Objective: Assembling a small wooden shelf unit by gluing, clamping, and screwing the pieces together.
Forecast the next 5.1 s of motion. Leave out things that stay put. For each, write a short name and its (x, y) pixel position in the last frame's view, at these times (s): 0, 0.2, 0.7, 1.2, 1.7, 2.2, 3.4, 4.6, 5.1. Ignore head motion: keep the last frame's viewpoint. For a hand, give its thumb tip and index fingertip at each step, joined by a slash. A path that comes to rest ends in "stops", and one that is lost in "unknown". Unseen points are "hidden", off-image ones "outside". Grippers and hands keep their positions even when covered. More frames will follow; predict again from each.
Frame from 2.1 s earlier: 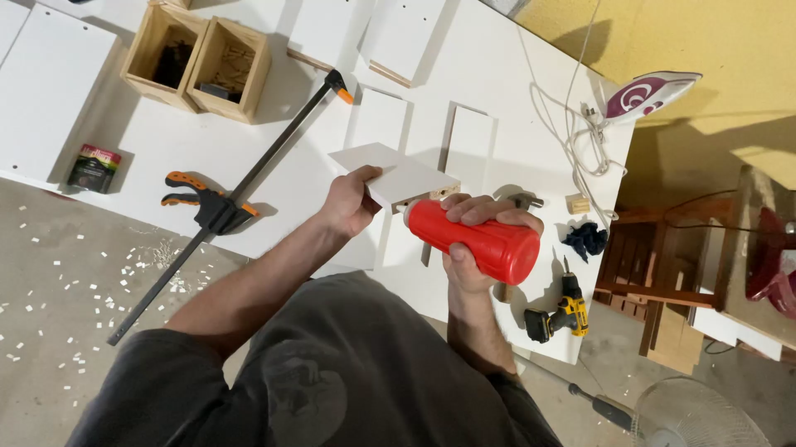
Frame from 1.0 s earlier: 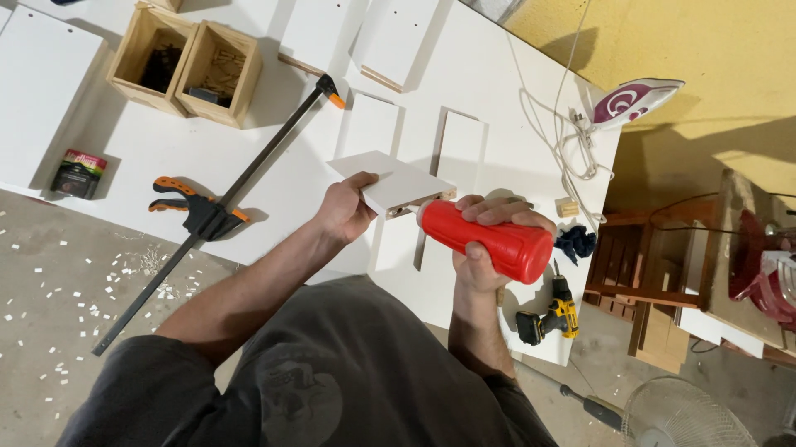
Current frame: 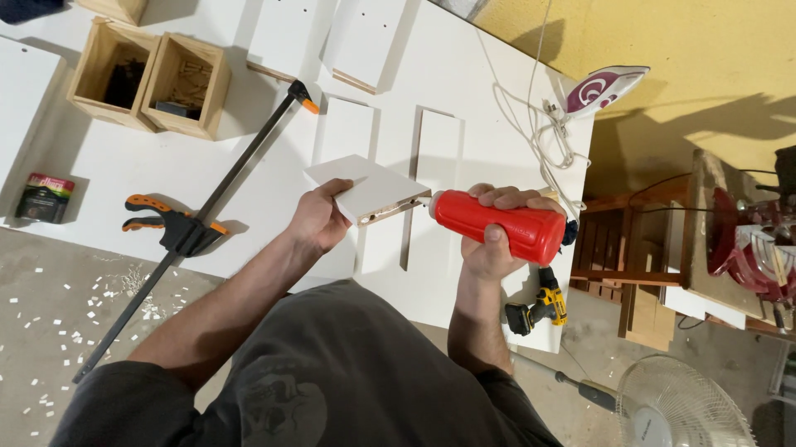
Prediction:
red glue bottle: (499, 225) (503, 224) (491, 233) (487, 232) (489, 232) (458, 248) (482, 243) (407, 183) (407, 183)
small white panel with dowel holes in its edges: (369, 186) (368, 187) (366, 186) (367, 187) (368, 187) (372, 187) (367, 186) (353, 170) (366, 175)
right hand: (485, 228)/(538, 209) (489, 224)/(541, 206) (473, 241)/(526, 218) (469, 239)/(523, 218) (467, 238)/(523, 217) (440, 264)/(498, 230) (499, 268)/(531, 224) (410, 208)/(392, 216) (377, 198)/(386, 201)

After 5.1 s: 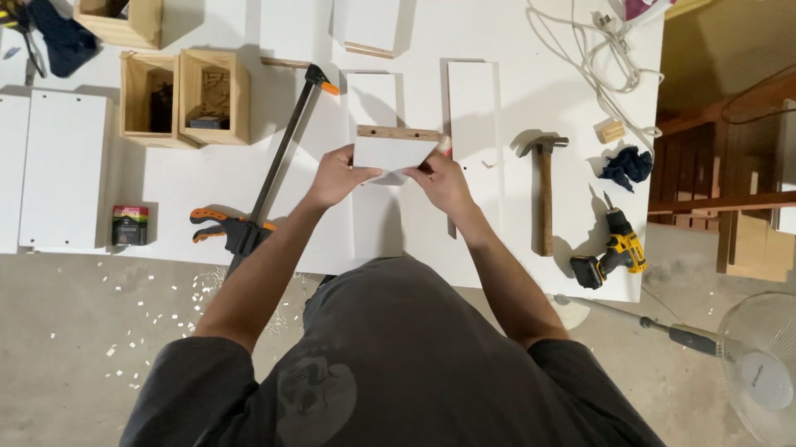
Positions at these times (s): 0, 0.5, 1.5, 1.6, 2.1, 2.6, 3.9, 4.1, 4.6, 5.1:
small white panel with dowel holes in its edges: (393, 150) (389, 154) (385, 159) (385, 160) (384, 164) (383, 164) (354, 174) (361, 172) (378, 166) (380, 165)
left hand: (381, 172)/(372, 157) (359, 167)/(347, 155) (358, 174)/(345, 163) (359, 175)/(346, 164) (361, 178)/(348, 169) (357, 179)/(347, 164) (368, 176)/(339, 178) (377, 173)/(352, 175) (372, 184)/(370, 153) (337, 232)/(336, 220)
right hand: (408, 172)/(419, 172) (400, 170)/(414, 175) (399, 174)/(414, 177) (400, 174)/(414, 177) (398, 178)/(417, 181) (397, 177)/(420, 184) (290, 101)/(324, 100) (294, 119)/(325, 107) (427, 135)/(434, 127) (415, 234)/(422, 229)

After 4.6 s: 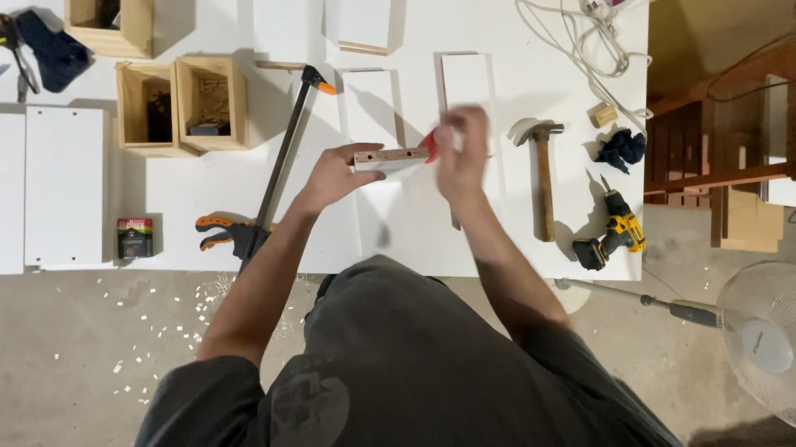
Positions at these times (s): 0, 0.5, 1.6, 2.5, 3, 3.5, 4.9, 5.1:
red glue bottle: (430, 144) (430, 144) (505, 161) (457, 181) (410, 127) (403, 127) (445, 124) (459, 123)
small white panel with dowel holes in its edges: (389, 161) (392, 160) (392, 160) (392, 160) (367, 165) (366, 164) (380, 162) (382, 162)
left hand: (385, 180)/(380, 149) (347, 231)/(344, 219) (392, 229)/(385, 221) (368, 174)/(362, 137) (368, 170)/(365, 154) stops
right hand: (442, 127)/(447, 118) (424, 227)/(430, 223) (506, 186)/(523, 159) (420, 203)/(454, 159) (376, 139)/(411, 97) (369, 139)/(401, 97) (412, 133)/(446, 93) (428, 131)/(463, 91)

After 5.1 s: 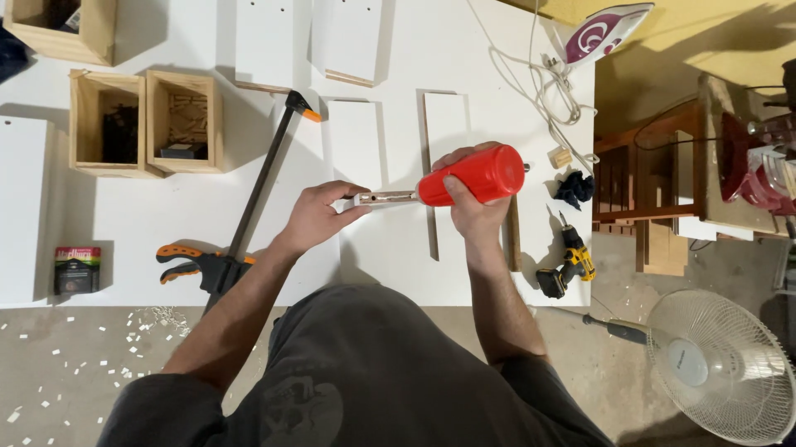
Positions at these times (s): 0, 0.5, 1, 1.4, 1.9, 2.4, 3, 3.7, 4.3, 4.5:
red glue bottle: (471, 178) (491, 176) (431, 171) (425, 172) (444, 165) (264, 231) (137, 199) stops
small white panel with dowel holes in its edges: (381, 201) (384, 200) (366, 201) (366, 201) (379, 200) (396, 199) (396, 199) (396, 199) (380, 198) (413, 197)
long white side board: (357, 178) (357, 178) (357, 178) (357, 178) (357, 178) (357, 178) (357, 178) (357, 178) (370, 194) (372, 197)
long white side board: (449, 149) (449, 149) (449, 149) (449, 149) (449, 149) (449, 149) (449, 149) (509, 183) (506, 192) (517, 197)
left hand: (367, 210)/(367, 195) (368, 210)/(366, 195) (369, 211)/(367, 196) (368, 209)/(366, 194) (366, 212)/(363, 187) (257, 270)/(260, 206) (151, 190)/(118, 192) (266, 226)/(251, 231) (370, 221)/(354, 218) (390, 210)/(371, 191)
right hand: (442, 183)/(479, 151) (463, 177)/(505, 148) (397, 180)/(433, 144) (394, 180)/(427, 145) (432, 169)/(462, 133) (302, 197)/(267, 232) (447, 228)/(482, 219) (438, 228)/(483, 215) (466, 221)/(481, 229) (476, 230)/(491, 236)

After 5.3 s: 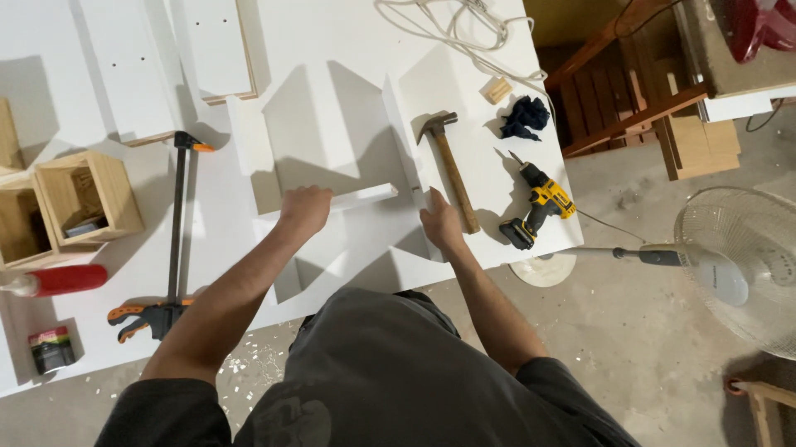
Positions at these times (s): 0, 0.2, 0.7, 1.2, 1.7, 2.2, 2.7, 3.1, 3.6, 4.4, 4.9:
small white panel with dowel holes in its edges: (336, 205) (337, 203) (341, 205) (340, 204) (336, 204) (337, 206) (339, 208) (336, 204) (331, 203) (316, 176) (314, 175)
long white side board: (252, 206) (256, 202) (264, 202) (262, 201) (264, 202) (265, 201) (267, 207) (264, 204) (265, 224) (247, 202) (252, 201)
long white side board: (414, 173) (412, 171) (408, 177) (403, 179) (404, 185) (400, 177) (398, 179) (396, 173) (374, 150) (354, 125) (358, 127)
left hand: (320, 202)/(320, 212) (322, 201)/(323, 214) (328, 200)/(328, 210) (329, 204)/(330, 207) (229, 184)/(242, 182) (244, 193)/(261, 183) (251, 199)/(261, 186) (243, 194)/(255, 186) (237, 214)/(247, 204) (228, 201)/(236, 194) (254, 216)/(234, 216)
right hand: (420, 211)/(430, 188) (417, 213)/(425, 189) (411, 215)/(417, 190) (407, 219)/(413, 194) (430, 154)/(407, 158) (411, 144)/(398, 150) (406, 148)/(399, 155) (403, 145)/(397, 152) (372, 122)/(370, 131) (362, 107)/(366, 121) (375, 111)/(376, 113)

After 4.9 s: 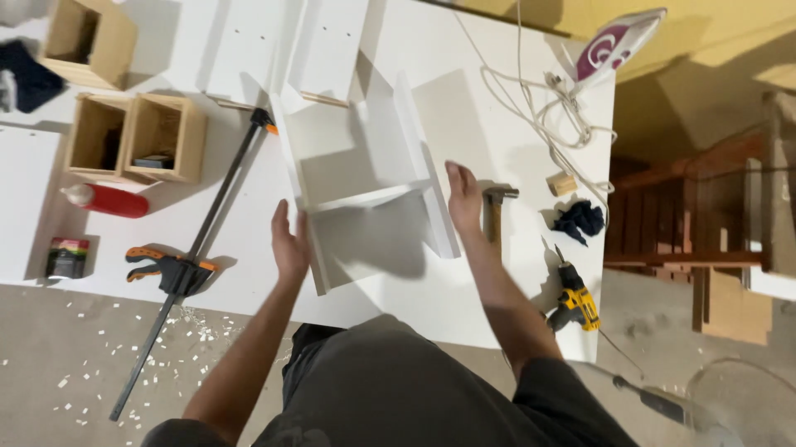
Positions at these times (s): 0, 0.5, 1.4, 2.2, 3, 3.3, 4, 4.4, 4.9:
plain white rectangular panel: hidden hidden outside outside outside outside (390, 251) (389, 259) (395, 271)
left hand: (302, 213)/(283, 204) (317, 270)/(292, 235) (42, 237)/outside outside outside (89, 250)/(70, 233) (330, 286)/(319, 267) (349, 252)/(348, 240) (358, 277)/(355, 267)
right hand: (452, 163)/(450, 164) (366, 304)/(315, 272) (128, 299)/(143, 304) (150, 298)/(156, 302) (130, 279)/(142, 281) (108, 287)/(74, 212) (419, 267)/(420, 250) (422, 252)/(416, 242) (423, 257)/(416, 247)

